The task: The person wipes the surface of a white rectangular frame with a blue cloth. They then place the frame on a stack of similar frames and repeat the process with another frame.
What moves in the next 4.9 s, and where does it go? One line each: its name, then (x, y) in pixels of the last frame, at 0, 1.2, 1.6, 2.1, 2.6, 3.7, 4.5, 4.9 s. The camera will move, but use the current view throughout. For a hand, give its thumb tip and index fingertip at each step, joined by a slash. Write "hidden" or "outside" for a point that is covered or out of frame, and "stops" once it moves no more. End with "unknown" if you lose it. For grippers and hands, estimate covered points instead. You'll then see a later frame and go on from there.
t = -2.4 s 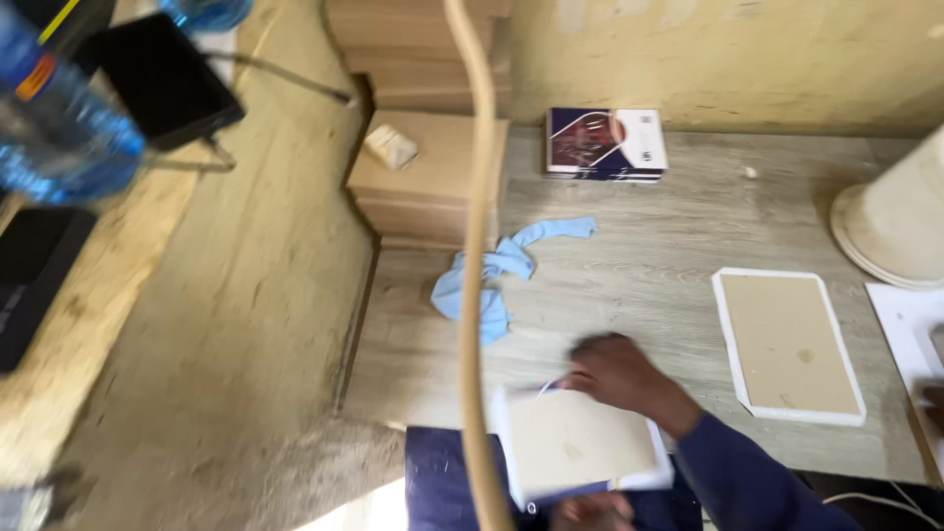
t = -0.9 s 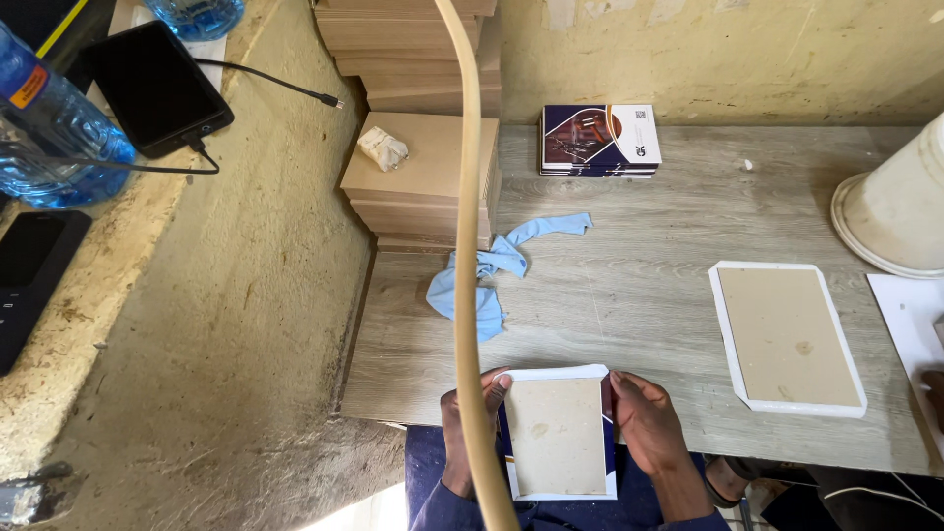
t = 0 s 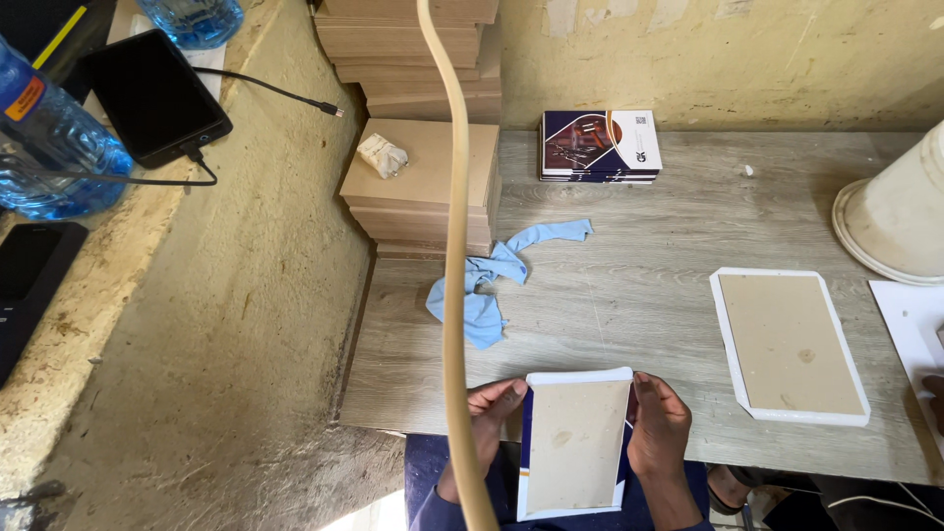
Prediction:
blue cloth: (487, 277) (487, 277) (487, 277) (542, 280) (518, 274) (567, 280) stops
paper-wrapped cardboard cover: (575, 444) (566, 416) (566, 418) (571, 417) (568, 418) (629, 245) (599, 140) (599, 140)
left hand: (523, 398)/(525, 385) (516, 350)/(520, 347) (547, 376)/(544, 348) (545, 380)/(543, 347) (551, 381)/(541, 356) (472, 370)/(473, 365) (728, 433)/(737, 426) (786, 441)/(789, 435)
right hand: (643, 386)/(633, 391) (564, 372)/(578, 346) (535, 329)/(531, 325) (580, 349)/(573, 352) (535, 345)/(528, 346) (682, 277)/(683, 287) (840, 394)/(820, 406) (911, 487)/(860, 472)

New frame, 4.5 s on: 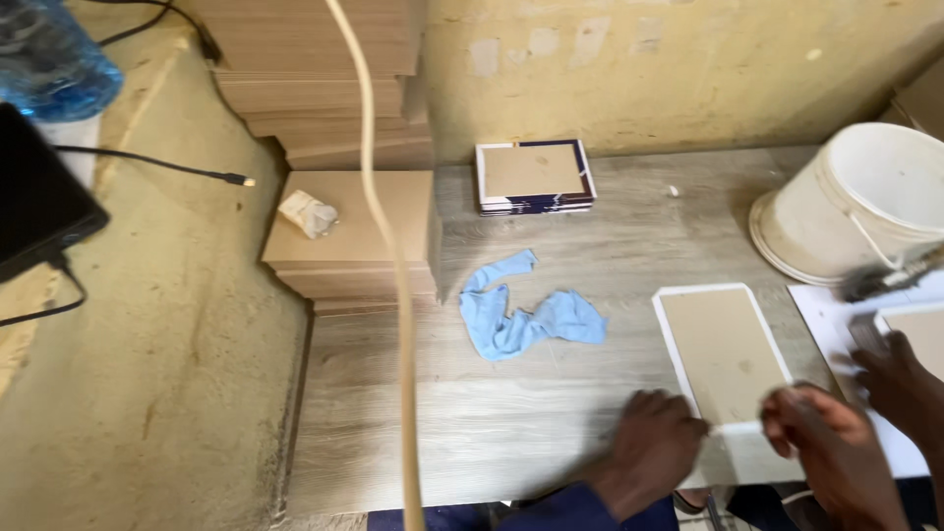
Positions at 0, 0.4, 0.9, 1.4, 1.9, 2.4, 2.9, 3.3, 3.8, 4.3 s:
blue cloth: (519, 322) (519, 322) (519, 322) (519, 322) (519, 322) (519, 322) (519, 322) (554, 329) (508, 322) (461, 318)
paper-wrapped cardboard cover: (724, 357) (732, 360) (565, 502) (524, 433) (522, 440) (523, 441) (528, 440) (527, 446) (529, 445) (532, 453)
left hand: (687, 455)/(694, 446) (739, 452)/(740, 447) (491, 453)/(504, 407) (474, 408)/(468, 395) (497, 434)/(493, 414) (507, 432)/(498, 393) (506, 437)/(496, 389) (504, 439)/(495, 390) (506, 441)/(493, 402) (549, 505)/(527, 488)
right hand: (780, 405)/(764, 418) (849, 482)/(804, 471) (647, 475)/(642, 457) (571, 402)/(569, 376) (508, 422)/(503, 412) (512, 428)/(524, 394) (523, 398)/(533, 404) (558, 387)/(568, 395) (499, 387)/(498, 397) (541, 386)/(561, 393)

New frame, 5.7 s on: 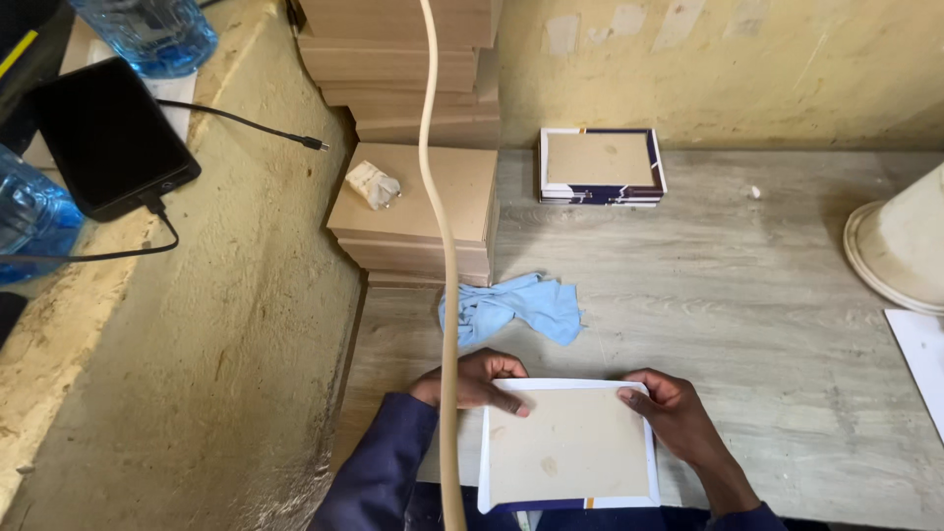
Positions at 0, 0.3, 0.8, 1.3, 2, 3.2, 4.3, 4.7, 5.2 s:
blue cloth: (513, 305) (513, 305) (513, 305) (513, 305) (510, 342) (607, 323) stops
paper-wrapped cardboard cover: (568, 444) (555, 435) (557, 438) (557, 439) (563, 438) (560, 478) (567, 494) (560, 494) (569, 496)
left hand: (527, 424)/(526, 403) (515, 403)/(500, 380) (535, 418)/(526, 385) (540, 432)/(541, 384) (536, 425)/(538, 394) (565, 525)/(557, 506) (514, 440)/(515, 441) (510, 429)/(512, 424) (519, 437)/(517, 425)
right hand: (620, 400)/(615, 406) (607, 396)/(612, 396) (547, 417)/(546, 400) (561, 418)/(581, 415) (562, 405)/(571, 417) (572, 418)/(573, 427) (611, 421)/(610, 413) (626, 433)/(616, 419) (632, 423)/(631, 447)

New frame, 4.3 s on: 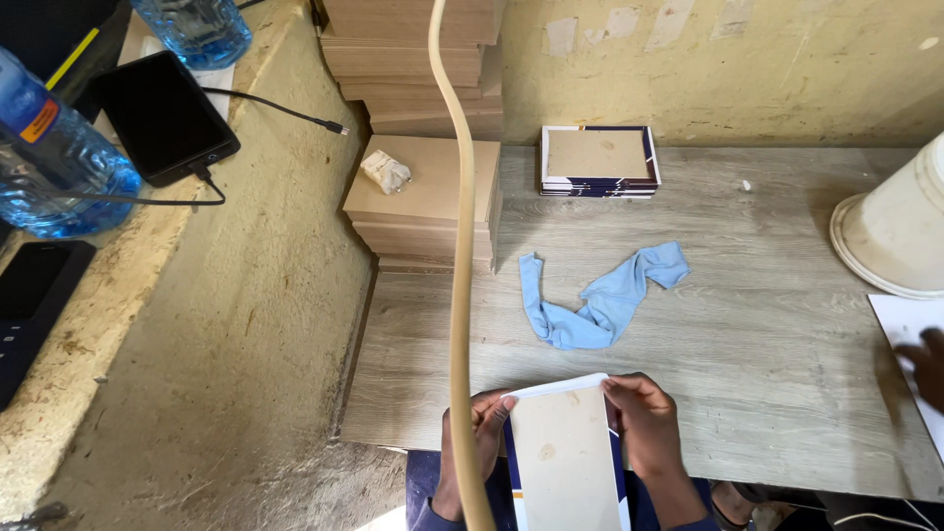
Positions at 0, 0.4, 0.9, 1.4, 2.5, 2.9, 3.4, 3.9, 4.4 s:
blue cloth: (605, 304) (605, 304) (605, 304) (605, 304) (605, 291) (605, 309) (588, 298) (635, 270) (623, 252)
paper-wrapped cardboard cover: (565, 460) (558, 463) (566, 462) (578, 461) (561, 423) (562, 423) (564, 429) (561, 434) (560, 458)
left hand: (516, 407)/(516, 410) (512, 399)/(514, 396) (520, 404)/(519, 394) (533, 404)/(545, 404) (551, 398)/(546, 359) (546, 395)/(543, 365) (551, 407)/(546, 400) (564, 432)/(556, 432) (553, 473)/(540, 446)
right hand: (608, 396)/(607, 389) (623, 409)/(613, 397) (627, 398)/(626, 420) (640, 405)/(632, 403) (567, 350)/(566, 350) (583, 366)/(582, 378) (545, 365)/(539, 371) (663, 346)/(612, 314) (572, 430)/(578, 417)

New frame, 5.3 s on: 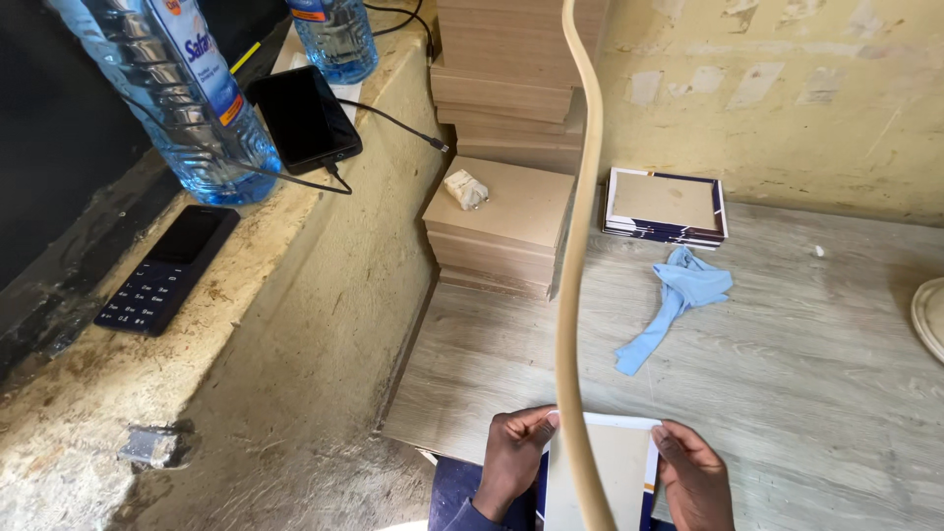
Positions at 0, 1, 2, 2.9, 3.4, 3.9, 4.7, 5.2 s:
blue cloth: (679, 295) (679, 295) (679, 295) (605, 377) (598, 369) (533, 321) (552, 330) (552, 330)
paper-wrapped cardboard cover: (597, 484) (603, 487) (590, 467) (597, 466) (596, 458) (595, 473) (641, 309) (663, 202)
left hand: (561, 425)/(573, 428) (556, 435)/(557, 427) (552, 392)/(564, 398) (583, 438)/(579, 413) (584, 429)/(583, 407) (587, 442)/(588, 426) (543, 422)/(542, 414) (543, 415)/(547, 421)
right hand: (660, 445)/(662, 429) (668, 447)/(655, 445) (611, 441)/(626, 417) (628, 424)/(637, 426) (608, 413)/(635, 412) (556, 364)/(566, 335) (719, 320)/(713, 311) (666, 255)/(649, 226)

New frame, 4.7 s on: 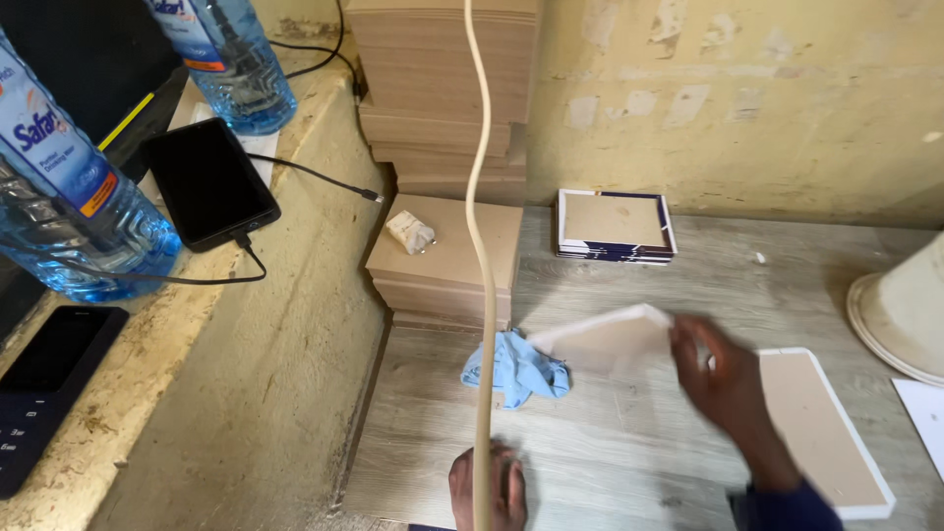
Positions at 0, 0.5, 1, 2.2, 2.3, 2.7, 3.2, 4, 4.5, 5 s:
blue cloth: (516, 367) (516, 367) (516, 367) (516, 367) (516, 367) (516, 367) (516, 367) (552, 384) (500, 378) (496, 367)
paper-wrapped cardboard cover: (605, 339) (614, 221) stops
paper-wrapped cardboard cover: (816, 432) (816, 432) (816, 432) outside (565, 499) (571, 484) (573, 482) (584, 493) (580, 494) outside
left hand: (517, 472)/(515, 461) (516, 462)/(521, 467) outside/(696, 496) (529, 515)/(506, 477) (534, 473)/(516, 435) (536, 465)/(542, 427) (561, 470)/(555, 428) (564, 470)/(563, 433) (570, 481)/(561, 460) outside
right hand: (682, 344)/(674, 335) (622, 273)/(603, 245) (665, 342)/(651, 322) (621, 511)/(618, 507) (619, 473)/(612, 459) (547, 466)/(564, 429) (571, 483)/(612, 435) (587, 446)/(584, 452) (543, 425)/(542, 429) (650, 446)/(656, 471)

